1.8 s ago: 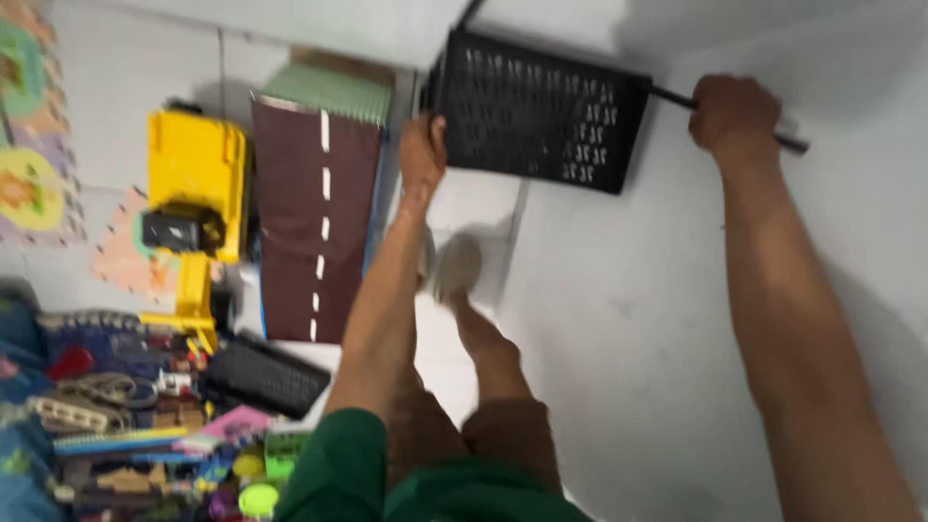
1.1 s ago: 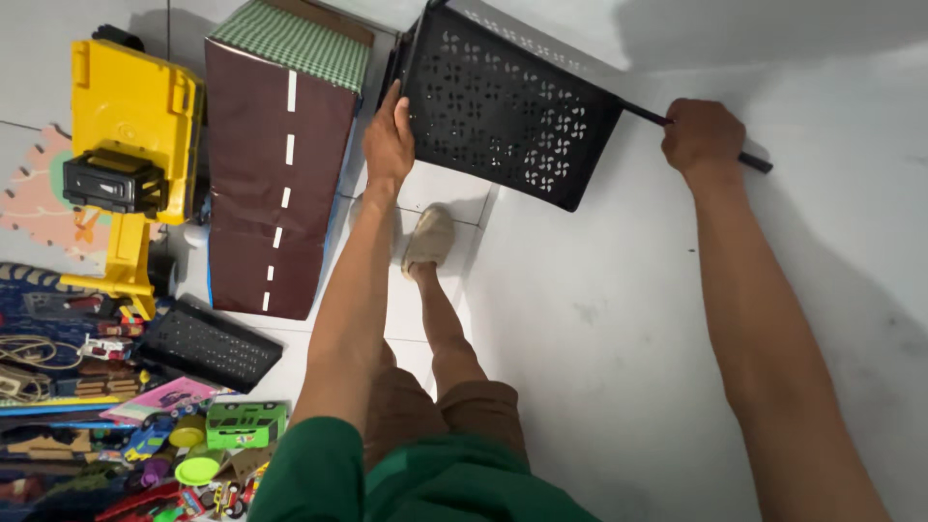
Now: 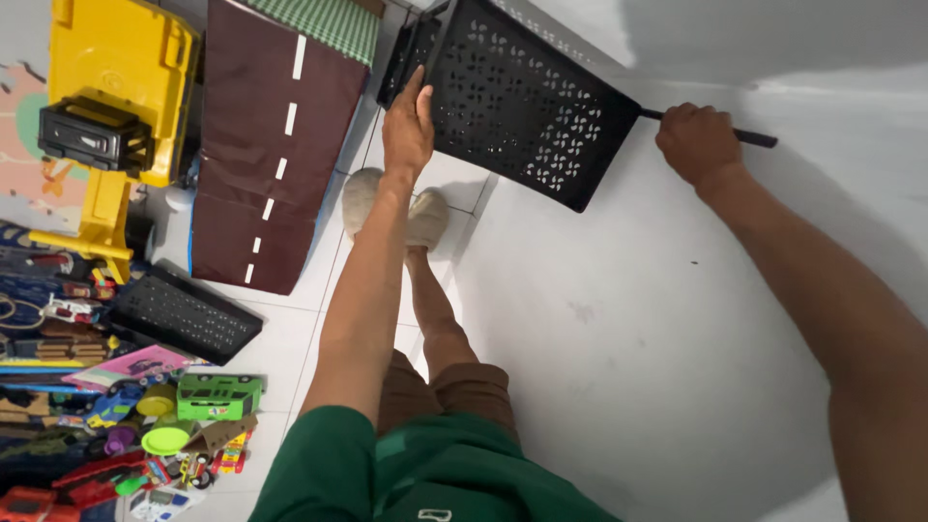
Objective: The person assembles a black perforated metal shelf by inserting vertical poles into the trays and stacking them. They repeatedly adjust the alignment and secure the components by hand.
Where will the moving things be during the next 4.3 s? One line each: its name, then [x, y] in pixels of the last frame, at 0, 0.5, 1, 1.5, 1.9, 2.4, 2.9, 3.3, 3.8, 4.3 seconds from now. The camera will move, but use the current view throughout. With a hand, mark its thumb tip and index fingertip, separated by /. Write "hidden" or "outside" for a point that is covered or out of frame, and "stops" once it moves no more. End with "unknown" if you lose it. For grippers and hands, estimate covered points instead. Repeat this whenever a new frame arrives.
black perforated shelf rack: [522, 101] [522, 107] [520, 105] [521, 112] [525, 116] [522, 121] [522, 112] [520, 118] [535, 122] [565, 103]
black metal pole: [708, 128] [729, 120] [731, 130] [731, 145] [723, 141] [713, 145] [731, 144] [711, 147] [755, 131] [755, 131]
left hand: [425, 85]/[418, 66] [426, 92]/[419, 71] [425, 88]/[419, 64] [430, 103]/[422, 80] [428, 105]/[421, 81] [426, 105]/[417, 81] [428, 101]/[417, 79] [421, 104]/[412, 82] [438, 105]/[430, 85] [465, 52]/[459, 55]
right hand: [685, 132]/[691, 134] [692, 122]/[697, 125] [673, 117]/[707, 138] [667, 143]/[681, 154] [673, 137]/[689, 150] [659, 137]/[681, 149] [660, 130]/[686, 151] [650, 132]/[671, 143] [595, 141]/[619, 124] [476, 290]/[475, 287]

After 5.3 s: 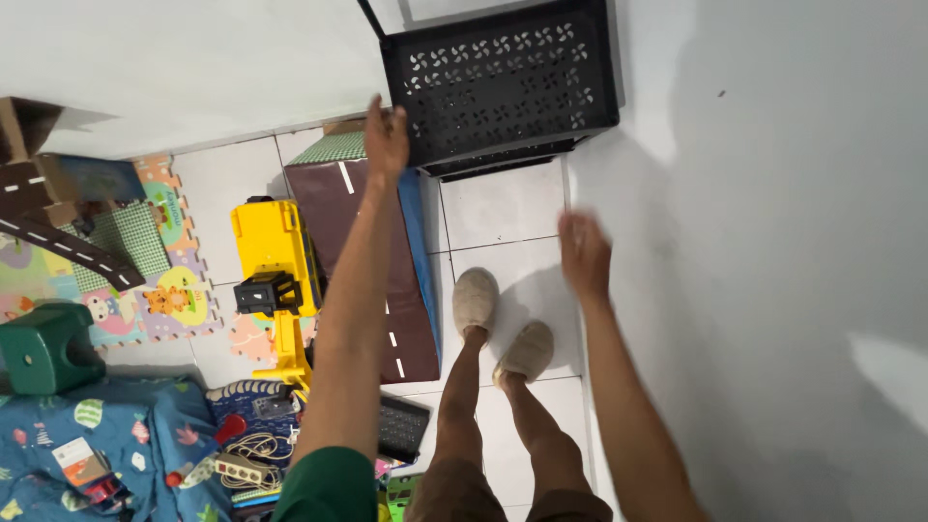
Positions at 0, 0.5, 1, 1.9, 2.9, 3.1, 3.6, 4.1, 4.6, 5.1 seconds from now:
black perforated shelf rack: [502, 87] [504, 116] [498, 121] [488, 119] [488, 120] [491, 116] [488, 113] [502, 115] stops
left hand: [401, 111]/[376, 95] [393, 63]/[401, 63] [377, 63]/[391, 64] [371, 68]/[388, 69] [371, 72]/[389, 74] [371, 73]/[387, 74] [372, 77]/[390, 79] [370, 109]/[372, 99] [413, 430]/[408, 436] [435, 504]/[440, 508]
right hand: [565, 222]/[567, 220] [605, 51]/[617, 27] [597, 53]/[611, 38] [583, 56]/[591, 48] [602, 47]/[612, 62] [612, 46]/[629, 44] unknown

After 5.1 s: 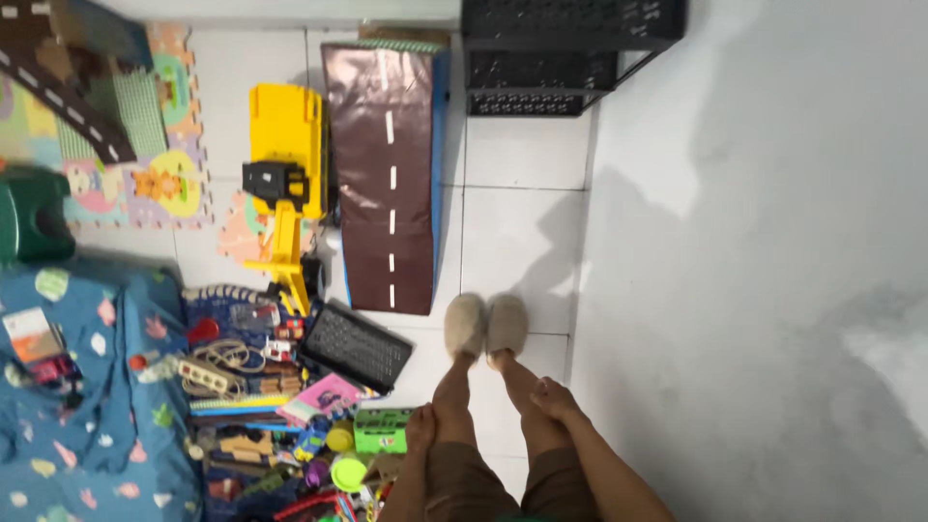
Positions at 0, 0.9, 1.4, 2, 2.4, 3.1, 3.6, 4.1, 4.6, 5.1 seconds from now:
black perforated shelf rack: [558, 43] [558, 43] [558, 43] [558, 43] [558, 43] [558, 43] [558, 43] [558, 43] [561, 61] [579, 53]
black metal pole: hidden hidden [361, 274] [306, 328] [199, 414] [142, 509] [416, 218] [531, 148] [516, 145] [517, 124]
left hand: [429, 393]/[430, 398] [439, 422]/[442, 412] [402, 425]/[406, 415] [407, 414]/[417, 404] [281, 426]/[301, 399] outside [400, 184]/[413, 176] [471, 130]/[479, 119] [489, 122]/[498, 117] [497, 124]/[505, 116]
right hand: [526, 391]/[535, 379] [430, 341]/[432, 335] [381, 292]/[378, 283] [347, 366]/[347, 363] [283, 444]/[281, 437] [350, 433]/[319, 404] [429, 247]/[419, 215] [485, 137]/[489, 130] [477, 136]/[485, 135] [493, 134]/[505, 131]

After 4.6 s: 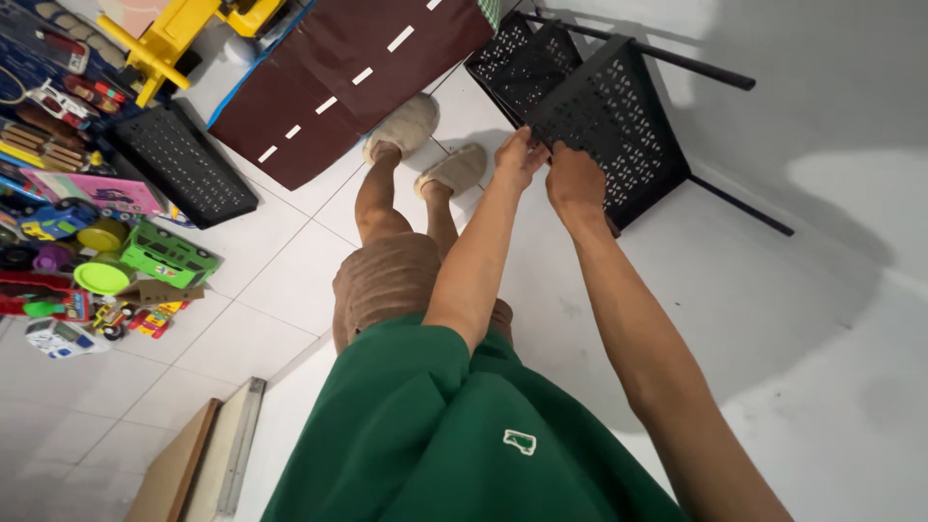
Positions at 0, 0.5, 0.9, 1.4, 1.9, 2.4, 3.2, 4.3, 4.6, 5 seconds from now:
black perforated shelf rack: [602, 128] [594, 119] [595, 123] [602, 132] [708, 87] stops
black metal pole: [583, 191] [570, 162] [570, 158] [571, 154] [592, 153] stops
left hand: [528, 126]/[534, 125] [531, 131]/[539, 129] [547, 137]/[530, 119] [558, 137]/[540, 113] [487, 176]/[474, 142] [348, 295]/[339, 274] [329, 350]/[328, 336] [228, 451]/[242, 437] [249, 441]/[267, 429] [199, 446]/[211, 431]
right hand: [559, 160]/[559, 160] [546, 152]/[553, 156] [555, 148]/[561, 153] [543, 148]/[559, 150] [523, 160]/[530, 148] [553, 348]/[553, 343] [570, 350]/[561, 349] [510, 408]/[504, 401] [513, 398]/[513, 387] [429, 397]/[426, 387]

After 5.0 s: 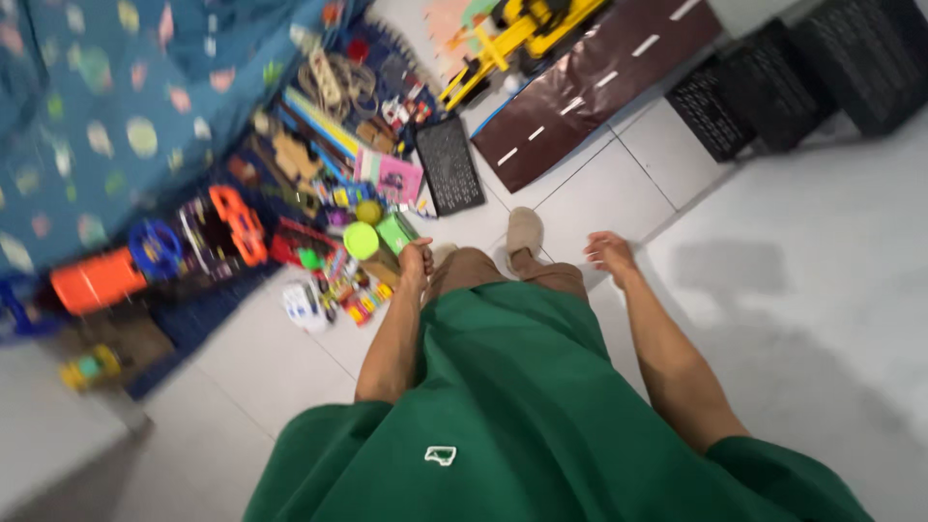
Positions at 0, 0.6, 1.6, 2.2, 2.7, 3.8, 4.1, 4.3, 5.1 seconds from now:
black perforated shelf rack: [812, 75] [812, 75] [812, 75] [812, 75] [812, 75] [812, 75] [812, 75] [812, 75] [787, 166]
black metal pole: hidden hidden [458, 149] [457, 185] [541, 233] [797, 258] [915, 266] outside [924, 262]
left hand: [424, 243]/[432, 238] [462, 316]/[452, 308] [454, 311]/[447, 305] [435, 245]/[425, 227] [504, 203]/[510, 197] [697, 247]/[703, 242] [764, 228]/[763, 221] [822, 229]/[834, 215] [852, 245]/[853, 242]
right hand: [589, 243]/[587, 238] [481, 227]/[492, 229] [464, 177]/[470, 179] [472, 226]/[469, 227] [567, 268]/[563, 263] [779, 243]/[761, 251] [868, 250]/[856, 250] [904, 253]/[893, 254] [897, 253]/[888, 255]

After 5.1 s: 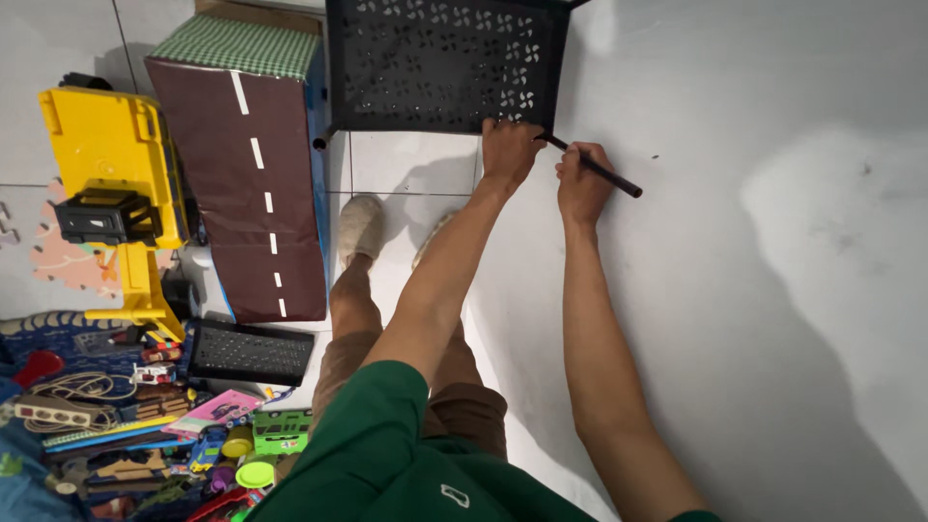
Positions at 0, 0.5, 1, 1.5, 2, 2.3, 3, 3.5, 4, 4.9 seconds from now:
black perforated shelf rack: [442, 65] [433, 71] [436, 71] [449, 65] [447, 68] [450, 71] [428, 76] [464, 54] [475, 26] [471, 47]
black metal pole: [592, 165] [597, 146] [596, 144] [614, 143] [617, 144] [623, 139] [595, 141] [631, 118] stops
left hand: [543, 142]/[541, 136] [537, 136]/[539, 128] [521, 135]/[534, 126] [523, 141]/[536, 129] [529, 143]/[537, 137] [527, 141]/[537, 137] [522, 138]/[531, 131] [466, 172]/[471, 161] outside outside/[350, 16]
right hand: [573, 148]/[569, 151] [574, 130]/[568, 137] [532, 175]/[539, 181] [568, 140]/[577, 146] [571, 144]/[578, 142] [564, 134]/[582, 144] [554, 138]/[563, 141] [501, 176]/[498, 159] [594, 69]/[567, 67] [552, 122]/[555, 80]

